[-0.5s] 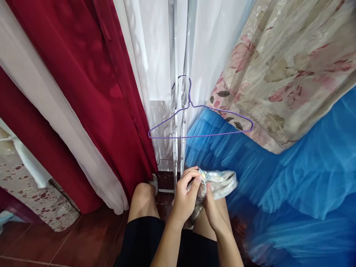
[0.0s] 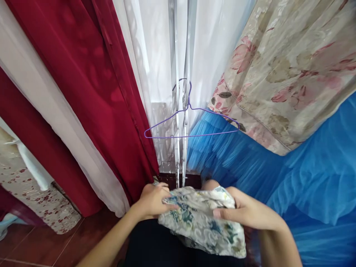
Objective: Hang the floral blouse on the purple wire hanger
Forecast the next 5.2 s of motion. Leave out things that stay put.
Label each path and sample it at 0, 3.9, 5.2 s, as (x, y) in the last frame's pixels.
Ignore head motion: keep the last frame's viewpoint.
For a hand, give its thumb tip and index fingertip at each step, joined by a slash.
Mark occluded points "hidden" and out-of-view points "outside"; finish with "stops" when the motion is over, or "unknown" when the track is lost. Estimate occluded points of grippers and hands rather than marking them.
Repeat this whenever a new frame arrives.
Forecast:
white and blue floral blouse: (203, 219) (165, 178) (178, 162)
right hand: (215, 214)/(215, 215) (182, 187)/(183, 196) (183, 125)/(181, 133)

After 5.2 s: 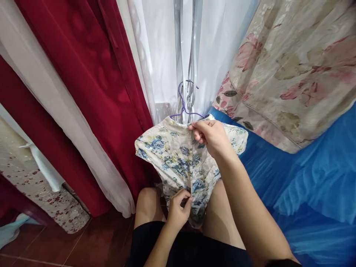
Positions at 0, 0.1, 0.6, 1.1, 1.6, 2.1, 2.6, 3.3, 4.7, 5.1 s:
white and blue floral blouse: (186, 162) (186, 161) (182, 162) (193, 157) (197, 194) (229, 210) (198, 168) (187, 158) (158, 177) (186, 162)
purple wire hanger: (185, 116) (185, 116) (185, 116) (185, 116) (185, 116) (185, 116) (185, 116) (185, 116) hidden (191, 112)
left hand: (191, 197)/(191, 202) (189, 191)/(190, 193) (176, 127)/(177, 131) unknown
right hand: (192, 124)/(190, 132) (192, 126)/(189, 134) (185, 143)/(187, 151) (187, 171)/(189, 178) (195, 207)/(192, 192) (246, 197)/(243, 194) (210, 122)/(211, 123) (212, 126)/(209, 129) (214, 163)/(217, 135) (228, 143)/(231, 118)

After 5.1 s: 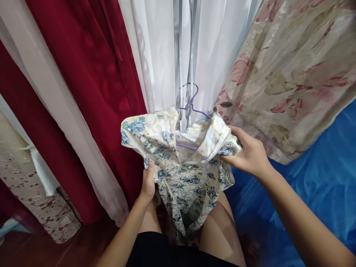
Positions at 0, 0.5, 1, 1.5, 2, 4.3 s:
white and blue floral blouse: (181, 171) (183, 175) (181, 177) (188, 172) (186, 173) (201, 203)
purple wire hanger: (186, 122) (191, 132) stops
left hand: (150, 161)/(156, 156) (171, 187)/(165, 179) (169, 192)/(152, 183) (193, 210)/(199, 214) (180, 164)/(184, 157) (169, 187)/(158, 190)
right hand: (222, 153)/(225, 129) (217, 176)/(215, 183) (192, 195)/(192, 204) (205, 178)/(208, 188) (195, 144)/(195, 151) (222, 174)/(224, 176)

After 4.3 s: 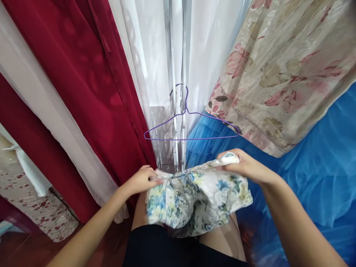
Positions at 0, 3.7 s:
white and blue floral blouse: (196, 199) (164, 171)
left hand: (164, 184)/(153, 187) (150, 183)/(146, 177)
right hand: (215, 169)/(218, 171) (178, 183)/(178, 195)

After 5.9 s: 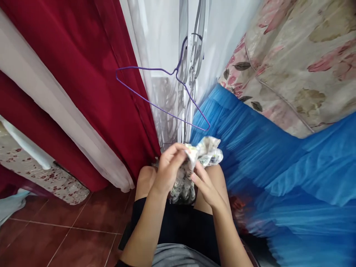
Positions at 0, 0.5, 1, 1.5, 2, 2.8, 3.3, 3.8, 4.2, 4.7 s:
white and blue floral blouse: (190, 167) (218, 185) (186, 151) (183, 137) (191, 139) (154, 188) (165, 173) (184, 144) (182, 149) (184, 148)
purple wire hanger: (170, 90) (170, 90) (170, 90) (170, 90) (170, 90) (129, 123) (159, 108) (196, 88) (198, 100) (198, 100)
left hand: (182, 149)/(185, 152) (193, 188)/(185, 192) (159, 143)/(155, 149) (132, 96)/(134, 94) (153, 93)/(153, 95) (147, 102)/(149, 115) unknown

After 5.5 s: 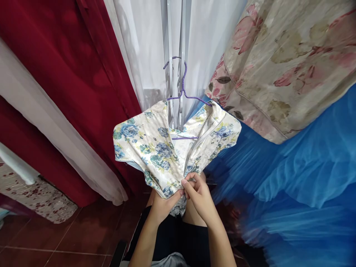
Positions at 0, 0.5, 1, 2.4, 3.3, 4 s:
white and blue floral blouse: (174, 154) (177, 155) (181, 145) (178, 152) (191, 177) (220, 196)
left hand: (181, 189)/(177, 175) (163, 179)/(152, 172) (185, 181)/(185, 182) (185, 112)/(184, 120) (152, 159)/(155, 166) (191, 202)/(186, 203)
right hand: (183, 179)/(185, 183) (184, 182)/(186, 192) (186, 181)/(185, 187) (187, 128)/(193, 137) (206, 177)/(205, 185) (234, 180)/(238, 177)

